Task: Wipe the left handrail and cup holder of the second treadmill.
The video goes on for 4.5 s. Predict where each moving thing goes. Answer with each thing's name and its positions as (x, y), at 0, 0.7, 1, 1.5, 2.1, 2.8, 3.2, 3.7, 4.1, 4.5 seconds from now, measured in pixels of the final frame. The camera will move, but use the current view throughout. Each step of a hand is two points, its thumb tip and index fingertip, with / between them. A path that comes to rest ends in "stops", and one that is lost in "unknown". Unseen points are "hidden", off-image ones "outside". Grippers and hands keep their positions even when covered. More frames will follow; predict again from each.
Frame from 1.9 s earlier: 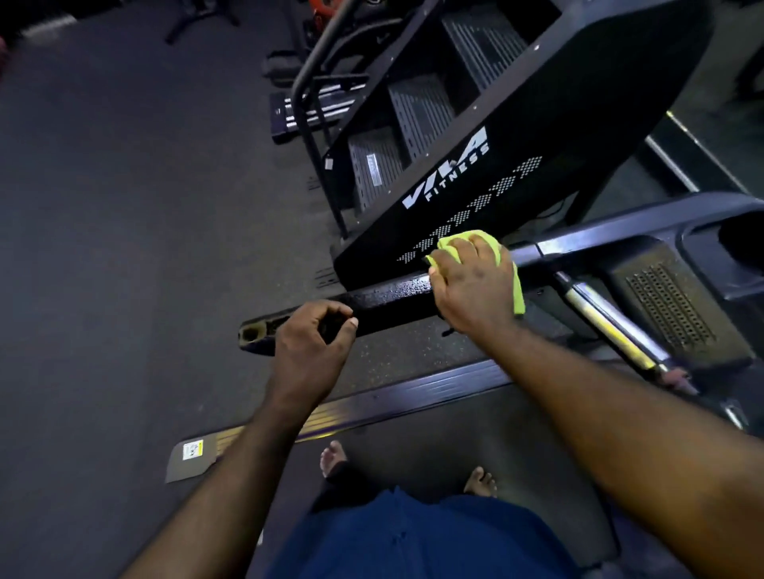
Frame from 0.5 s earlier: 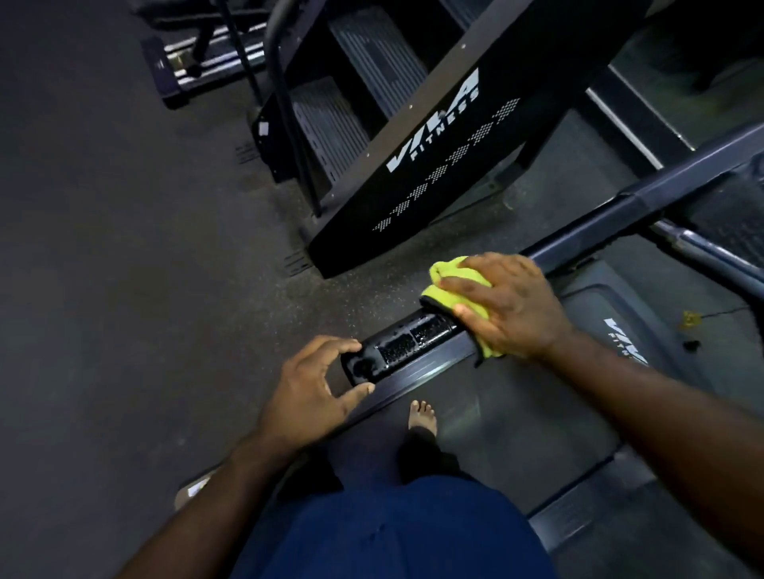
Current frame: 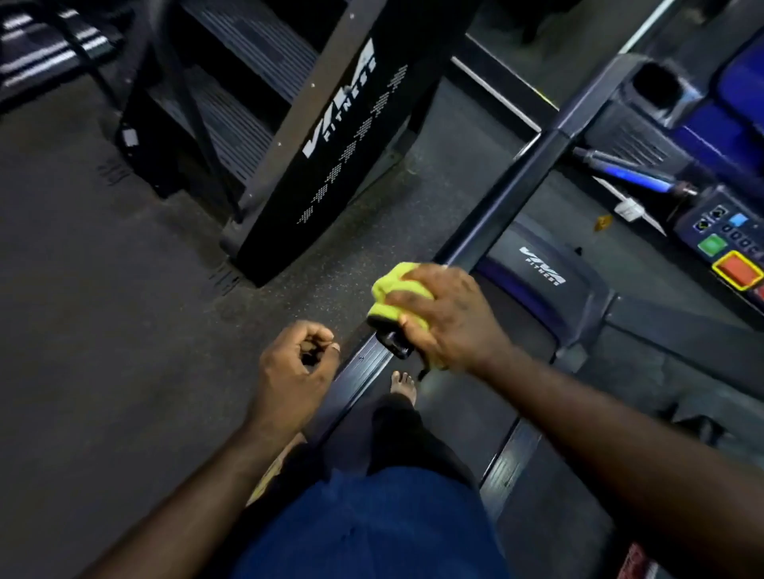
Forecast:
yellow-green microfiber cloth: (403, 301) (444, 250) (444, 251) (492, 206) (492, 207) (499, 195) (514, 180) (551, 172) (524, 228) (457, 299)
left hand: (332, 346)/(333, 342) (318, 289)/(329, 282) (339, 285)/(349, 279) (392, 288)/(399, 268) (378, 263)/(383, 258) (465, 258)/(463, 231) (482, 254)/(478, 222) (472, 245)/(481, 219) (467, 249)/(479, 224) (473, 247)/(480, 226)
right hand: (401, 313)/(389, 290) (411, 271)/(420, 259) (419, 250)/(429, 242) (466, 216)/(489, 206) (449, 243)/(472, 229) (481, 211)/(489, 196) (494, 195)/(501, 178) (533, 180)/(542, 170) (518, 231)/(533, 220) (471, 292)/(468, 284)

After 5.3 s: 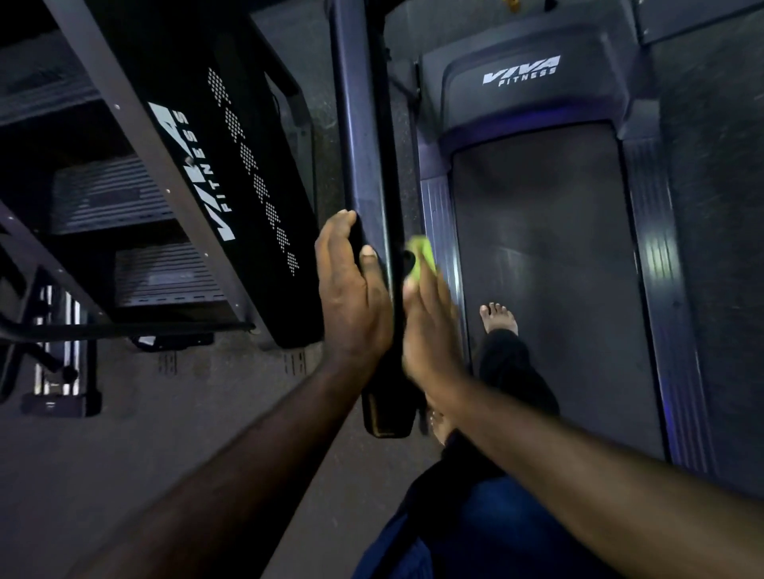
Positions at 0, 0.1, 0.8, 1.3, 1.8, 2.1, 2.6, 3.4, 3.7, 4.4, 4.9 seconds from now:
yellow-green microfiber cloth: (418, 258) (411, 185) (400, 191) (389, 88) (387, 75) (400, 207) (433, 298) (410, 123) (392, 119) (339, 79) (334, 216)
left hand: (360, 251)/(349, 217) (360, 251)/(348, 217) (365, 250)/(347, 218) (367, 249)/(351, 215) (364, 246)/(348, 214) (351, 245)/(338, 215) (376, 253)/(344, 228) (376, 163)/(346, 148) (369, 183)/(339, 158) (352, 218)/(345, 217) (354, 417)/(362, 403)
right hand: (409, 257)/(413, 217) (408, 196)/(410, 164) (391, 164)/(398, 140) (380, 94)/(391, 83) (373, 63)/(390, 39) (380, 215)/(384, 157) (439, 195)/(397, 212) (403, 76)/(412, 73) (388, 70)/(405, 56) (320, 93)/(304, 79) (324, 231)/(311, 213)

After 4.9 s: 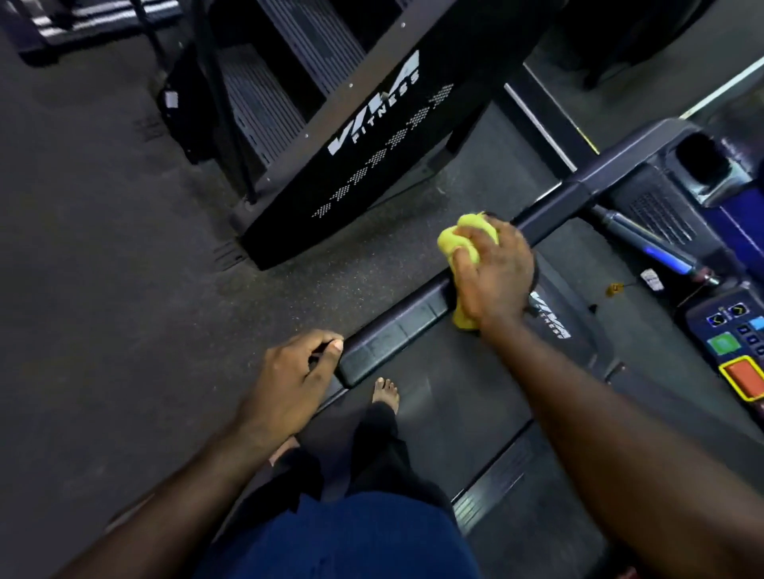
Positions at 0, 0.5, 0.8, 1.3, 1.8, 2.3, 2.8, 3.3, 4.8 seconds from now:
yellow-green microfiber cloth: (466, 251) (397, 299) (332, 374) (373, 340) (479, 244) (507, 221) (543, 210) (526, 215) (398, 303)
left hand: (332, 342)/(341, 343) (277, 338)/(287, 358) (252, 309)/(272, 330) (291, 287)/(300, 304) (406, 307)/(373, 316) (457, 284)/(411, 284) (469, 273)/(428, 281) (463, 276)/(425, 281) (314, 272)/(325, 318)
right hand: (454, 249)/(456, 232) (370, 315)/(371, 291) (307, 366)/(304, 341) (339, 331)/(348, 321) (439, 253)/(454, 244) (467, 230)/(476, 220) (503, 201)/(491, 197) (493, 215)/(497, 218) (385, 317)/(390, 282)

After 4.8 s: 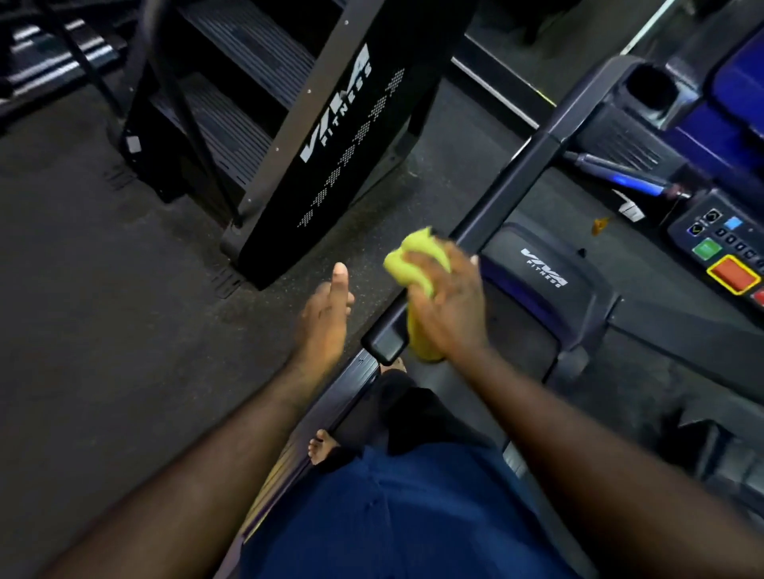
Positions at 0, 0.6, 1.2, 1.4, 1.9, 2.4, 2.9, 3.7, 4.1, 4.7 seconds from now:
yellow-green microfiber cloth: (417, 277) (495, 199) (548, 135) (550, 130) (536, 152) (556, 132) (563, 120) (579, 84) (587, 74) (583, 72)
left hand: (341, 263)/(355, 306) (491, 244)/(458, 242) (542, 189)/(496, 185) (544, 191)/(501, 186) (543, 181)/(500, 177) (564, 138)/(505, 148) (563, 127)/(524, 144) (556, 124)/(532, 131) (558, 124)/(535, 127) (563, 115)/(533, 132)
right hand: (409, 292)/(404, 261) (497, 216)/(483, 191) (545, 97)/(538, 103) (553, 115)/(543, 110) (509, 139)/(507, 131) (535, 113)/(522, 112) (560, 80)/(557, 84) (586, 66)/(583, 54) (594, 61)/(592, 48) (588, 52)/(582, 49)

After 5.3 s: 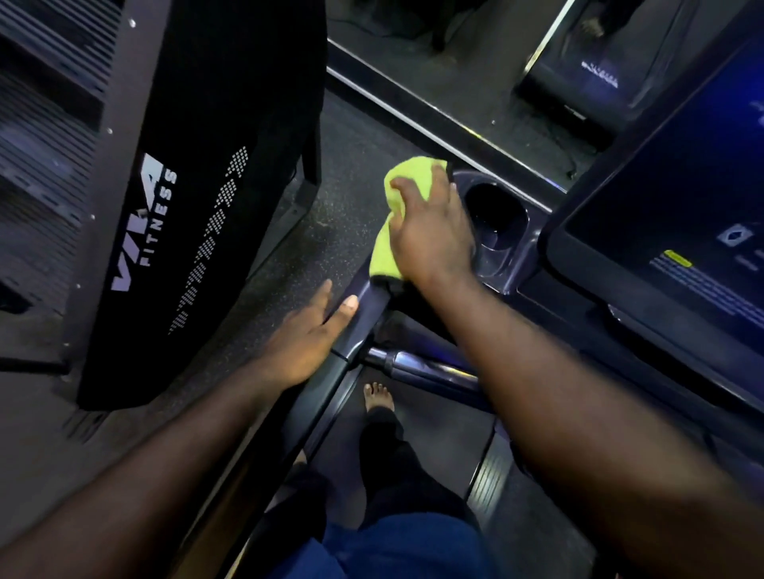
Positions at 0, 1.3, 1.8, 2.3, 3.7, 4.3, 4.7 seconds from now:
yellow-green microfiber cloth: (403, 212) (484, 289) (490, 295) (486, 262) hidden (473, 242) (475, 207)
left hand: (357, 284)/(336, 269) (406, 266)/(372, 262) (403, 266)/(371, 263) (401, 263)/(375, 259) (401, 264)/(374, 263) (398, 259)/(370, 239) (403, 258)/(374, 242)
right hand: (399, 224)/(398, 190) (471, 260)/(450, 247) (485, 216)/(483, 199) (450, 239)/(486, 210) unknown

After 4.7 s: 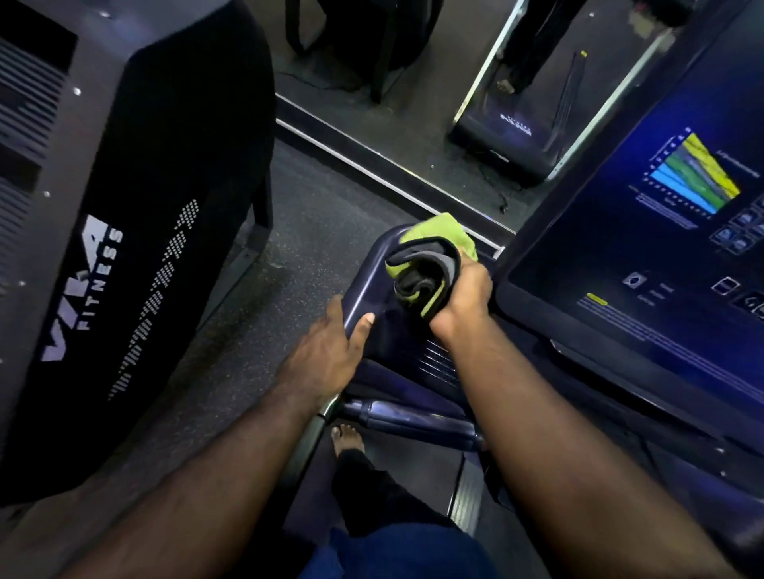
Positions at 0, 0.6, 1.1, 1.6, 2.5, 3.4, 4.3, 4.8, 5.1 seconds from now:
yellow-green microfiber cloth: (430, 263) (394, 281) (407, 298) (406, 278) (428, 251) (436, 301) (432, 268) (445, 238) (437, 247)
left hand: (370, 314)/(339, 297) (369, 314)/(338, 282) (361, 309)/(340, 285) (354, 303)/(341, 285) (362, 312)/(344, 292) (373, 314)/(340, 290) stops
right hand: (445, 250)/(429, 244) (410, 263)/(394, 208) (379, 290)/(378, 259) (368, 272)/(381, 241) (432, 237)/(445, 226) (415, 273)/(423, 274) (447, 233)/(436, 229) (412, 291)/(457, 237) (422, 284)/(436, 269)

